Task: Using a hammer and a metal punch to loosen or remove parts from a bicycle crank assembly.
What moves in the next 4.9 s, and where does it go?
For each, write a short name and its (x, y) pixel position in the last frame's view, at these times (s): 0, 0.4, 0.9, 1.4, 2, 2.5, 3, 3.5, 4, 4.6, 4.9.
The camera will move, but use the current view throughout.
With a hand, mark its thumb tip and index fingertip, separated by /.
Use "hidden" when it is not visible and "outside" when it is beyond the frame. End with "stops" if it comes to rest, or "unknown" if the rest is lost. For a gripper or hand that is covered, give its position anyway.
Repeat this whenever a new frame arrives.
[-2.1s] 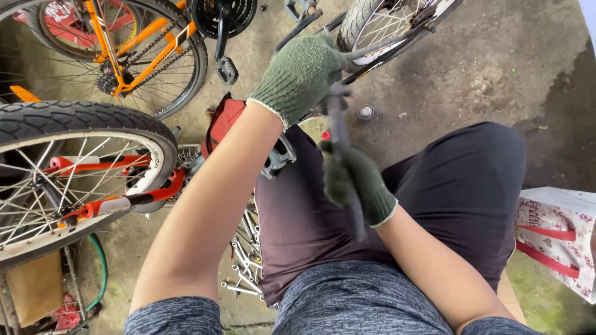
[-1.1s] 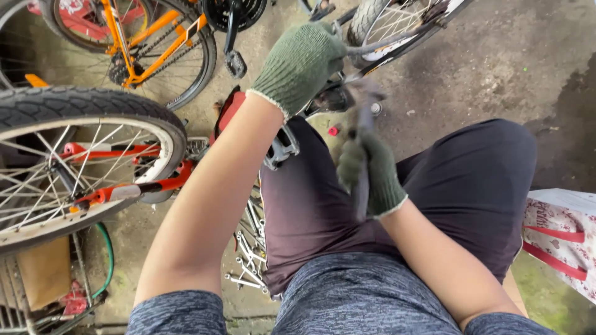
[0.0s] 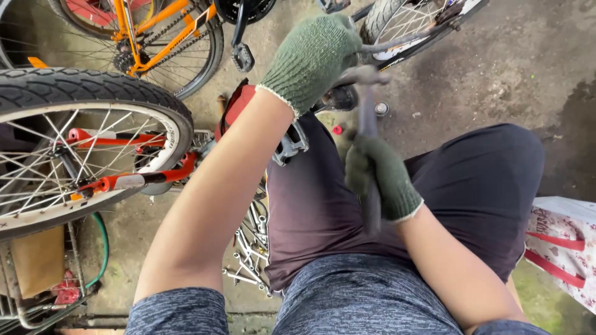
ball-peen hammer: (368, 130) (367, 135) (398, 124) (397, 121) (378, 127) (331, 148) (360, 139) (372, 130) (324, 155) (369, 130) (343, 149)
left hand: (364, 70)/(352, 46) (347, 58)/(348, 50) (346, 61)/(348, 62) (357, 50)/(356, 52) (369, 42)/(362, 66) (361, 34)/(360, 57) (360, 34)/(358, 60) (352, 27)/(351, 57) (339, 20)/(340, 53) (329, 18)/(335, 50) (316, 12)/(325, 42)
right hand: (362, 142)/(350, 135) (361, 139)/(350, 139) (390, 130)/(377, 127) (388, 132)/(375, 127) (367, 132)/(358, 136) (331, 154)/(325, 158) (350, 142)/(351, 148) (350, 148)/(347, 148) (323, 167)/(316, 161) (346, 152)/(345, 151) (332, 165)/(330, 161)

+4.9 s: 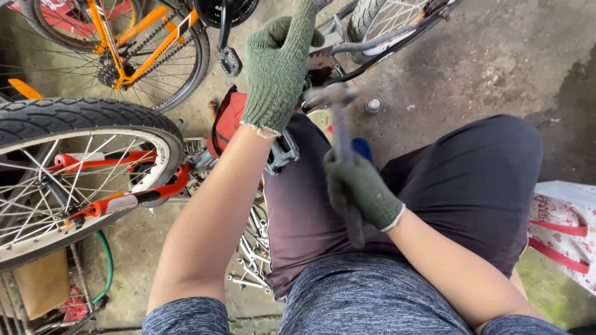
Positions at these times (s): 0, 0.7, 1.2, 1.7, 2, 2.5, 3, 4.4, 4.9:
ball-peen hammer: (343, 149) (327, 150) (362, 128) (341, 134) (351, 117) (345, 116) (342, 119) (365, 113) (433, 110)
silver socket wrench with extension bar: hidden hidden hidden hidden hidden hidden hidden (330, 63) (322, 74)
left hand: (310, 10)/(320, 40) (296, 2)/(311, 34) (290, 4)/(308, 33) (280, 2)/(299, 30) (278, 1)/(300, 25) outside/(315, 10) (300, 26)/(314, 33) (329, 84)/(324, 75) (330, 87)/(320, 95)
right hand: (332, 166)/(329, 162) (319, 173)/(316, 165) (346, 147)/(342, 147) (328, 157)/(325, 165) (327, 139)/(332, 136) (317, 144)/(333, 132) (316, 146)/(333, 131) (344, 137)/(358, 117) (433, 110)/(421, 116)

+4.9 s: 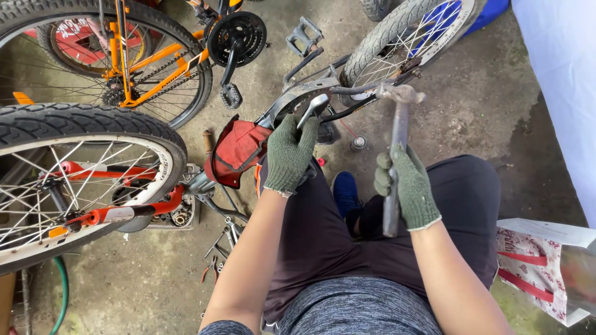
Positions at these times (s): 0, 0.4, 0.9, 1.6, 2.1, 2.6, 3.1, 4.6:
ball-peen hammer: (398, 147) (377, 145) (384, 141) (341, 133) (377, 104) (380, 119) (358, 136) (349, 123)
silver socket wrench with extension bar: (309, 112) (299, 110) (294, 100) (281, 101) (279, 104) (281, 108) (279, 108) (270, 114)
left hand: (315, 122)/(306, 129) (306, 120)/(305, 126) (293, 115)/(295, 117) (281, 119)/(287, 119) (283, 120)/(289, 122) (285, 125)/(289, 123) (282, 125)/(289, 126) (279, 129)/(283, 126)
right hand: (398, 146)/(388, 152) (376, 146)/(368, 154) (378, 141)/(369, 156) (333, 139)/(329, 156) (359, 119)/(362, 121) (363, 121)/(366, 123) (313, 165)/(320, 161) (303, 176)/(308, 178)

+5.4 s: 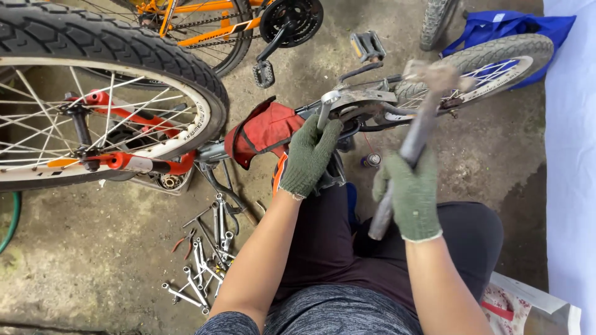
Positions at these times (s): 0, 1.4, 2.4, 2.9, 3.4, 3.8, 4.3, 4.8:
ball-peen hammer: (416, 138) (361, 174) (384, 161) (345, 184) (363, 169) (384, 158) (341, 178) (356, 187)
silver socket wrench with extension bar: (325, 111) hidden hidden (295, 139) (294, 140) (287, 140) (285, 142) (283, 144)
left hand: (338, 126)/(334, 128) (360, 103)/(355, 117) (324, 100)/(316, 107) (275, 97)/(301, 110) (261, 109)/(288, 130) (251, 105)/(269, 138) (243, 118)/(271, 142) (230, 123)/(257, 153)
right hand: (386, 155)/(397, 143) (356, 190)/(353, 194) (356, 178)/(364, 179) (337, 201)/(341, 190) (339, 192)/(356, 188) (351, 181)/(361, 174) (333, 197)/(353, 188) (337, 206)/(359, 192)

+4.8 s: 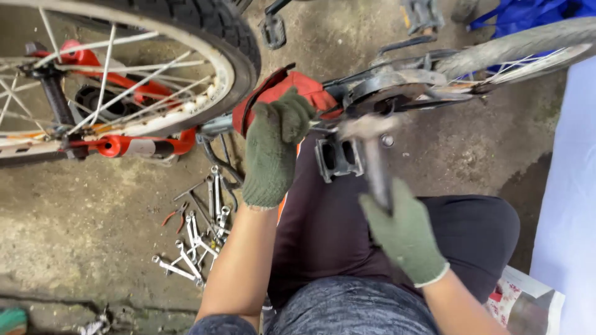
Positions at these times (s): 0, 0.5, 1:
ball-peen hammer: (377, 177) (402, 168) (355, 181)
silver socket wrench with extension bar: (319, 128) (312, 131) (289, 130)
left hand: (255, 96)/(281, 137) (235, 109)/(275, 144) (242, 120)/(264, 143)
right hand: (356, 197)/(378, 181) (365, 196)/(380, 177) (340, 200)/(364, 191)

